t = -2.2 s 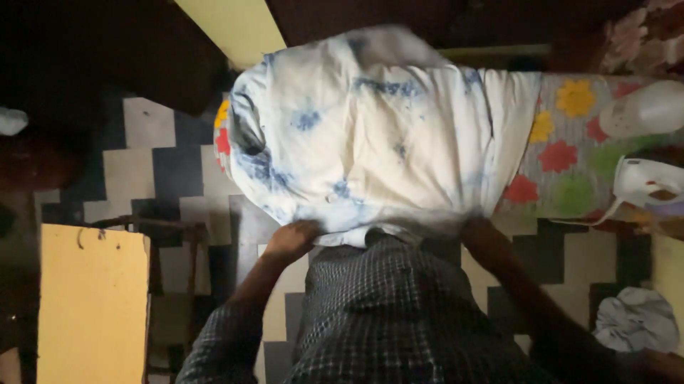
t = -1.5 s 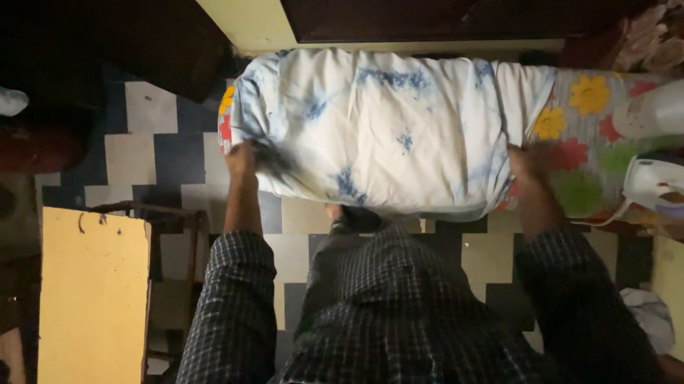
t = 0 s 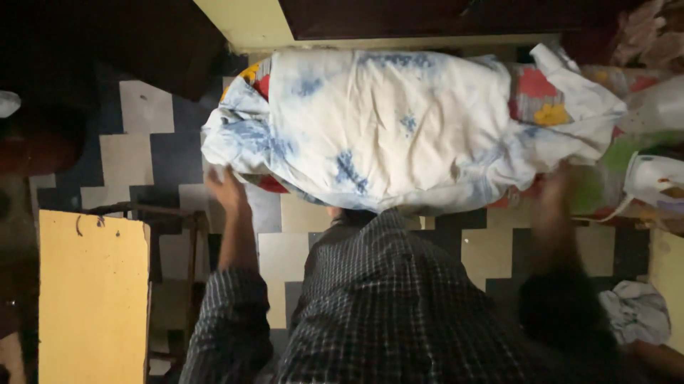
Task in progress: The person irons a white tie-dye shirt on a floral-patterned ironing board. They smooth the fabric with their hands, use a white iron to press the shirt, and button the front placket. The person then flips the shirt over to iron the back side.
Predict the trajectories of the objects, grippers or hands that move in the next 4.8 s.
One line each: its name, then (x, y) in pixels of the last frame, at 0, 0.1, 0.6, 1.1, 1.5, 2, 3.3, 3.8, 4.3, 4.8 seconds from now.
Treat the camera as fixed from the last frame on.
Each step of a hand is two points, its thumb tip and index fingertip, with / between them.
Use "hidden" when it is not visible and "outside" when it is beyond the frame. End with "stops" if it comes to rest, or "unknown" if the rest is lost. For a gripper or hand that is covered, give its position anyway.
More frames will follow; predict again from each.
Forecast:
white and blue tie-dye shirt: (390, 130) (391, 129) (396, 128) (390, 131) (393, 128) (396, 128) (393, 118) (383, 124) (382, 129) (387, 116)
left hand: (230, 163)/(214, 162) (256, 177)/(246, 177) (277, 196)/(286, 202) (325, 177)/(316, 155) (333, 185)/(320, 155) (295, 204)/(281, 197) (322, 186)/(317, 181) (319, 112)/(296, 89) (344, 110)/(327, 80) (410, 178)/(408, 142)
right hand: (562, 142)/(561, 135) (522, 168)/(523, 164) (502, 202)/(509, 202) (438, 173)/(448, 149) (467, 150)/(490, 127) (463, 220)/(453, 216) (416, 199)/(423, 194) (443, 115)/(472, 93) (410, 106)/(432, 77) (540, 190)/(553, 186)

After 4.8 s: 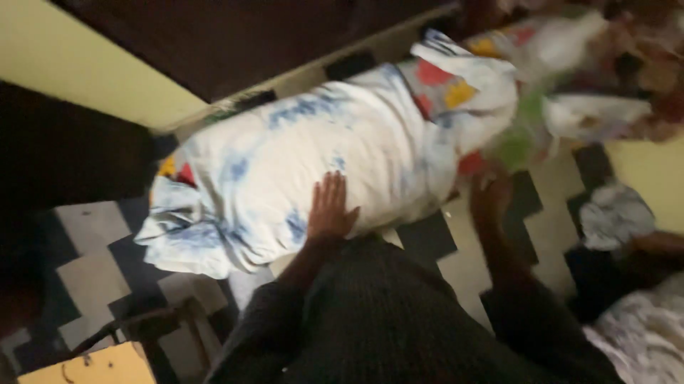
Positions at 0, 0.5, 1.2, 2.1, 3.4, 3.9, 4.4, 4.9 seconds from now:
white and purple iron: (593, 117) (583, 99) (359, 151) (329, 137) (315, 106) (334, 133) (369, 132) (389, 104)
left hand: (360, 209)/(344, 177) (351, 232)/(350, 201) (332, 235)/(309, 208) (306, 241)/(276, 221) (269, 183)/(246, 164) stops
right hand: (475, 171)/(484, 164) (573, 100)/(591, 89) (362, 154)/(365, 134) (314, 124)/(327, 108) (298, 92)/(309, 72) (322, 125)/(334, 111) (357, 120)/(375, 107) (376, 88)/(394, 77)

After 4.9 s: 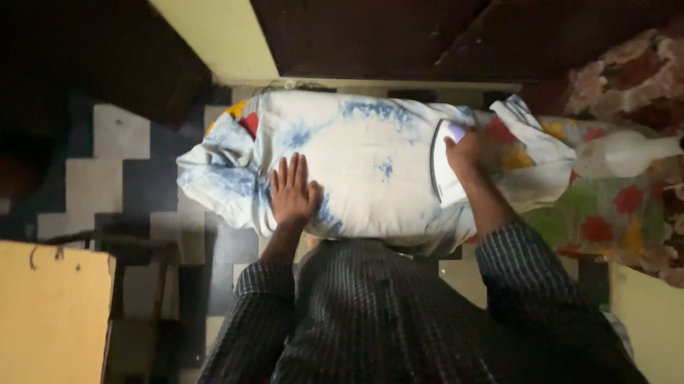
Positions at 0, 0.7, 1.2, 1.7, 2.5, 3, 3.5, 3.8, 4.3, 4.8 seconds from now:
white and blue tie-dye shirt: (366, 166) (366, 166) (366, 166) (366, 166) (357, 170) (344, 166) stops
white and purple iron: (450, 160) (378, 135) (353, 168) (385, 156) (468, 229) (567, 234) (422, 216) (416, 202) (355, 188) (363, 145)
left hand: (313, 184)/(299, 157) (311, 240)/(294, 212) (312, 250)/(296, 214) (318, 253)/(297, 216) (312, 244)/(288, 221) (353, 230)/(345, 200) (372, 216)/(364, 187) (363, 222)/(349, 194) (330, 235)/(315, 208) (322, 242)/(310, 212)
right hand: (444, 140)/(465, 137) (364, 119)/(382, 107) (341, 153)/(360, 142) (379, 139)/(399, 129) (478, 237)/(483, 237) (564, 244)/(590, 245) (423, 201)/(439, 190) (411, 184)/(425, 170) (351, 180)/(355, 166) (353, 126)/(362, 108)

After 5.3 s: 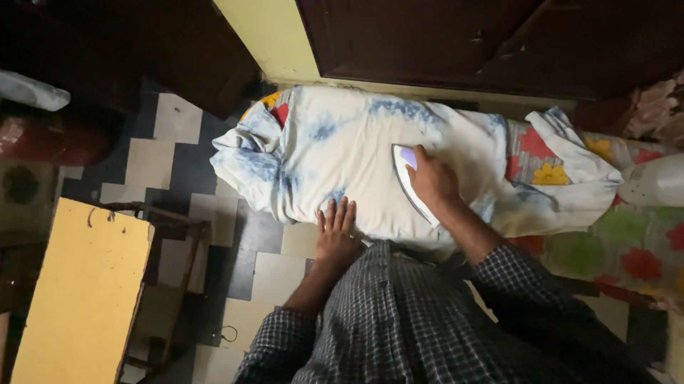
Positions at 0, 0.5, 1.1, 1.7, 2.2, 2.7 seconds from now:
white and purple iron: (414, 181) (412, 167) (463, 194) (567, 222) (652, 234) (662, 237)
left hand: (360, 235)/(350, 203) (368, 237)/(354, 204) (428, 189)/(426, 158) (421, 200)/(419, 172) (411, 208)/(406, 179) (403, 228)/(398, 196)
right hand: (406, 168)/(417, 155) (411, 148)/(424, 137) (463, 180)/(479, 169) (575, 225)/(588, 227) (641, 240)/outside (653, 238)/outside

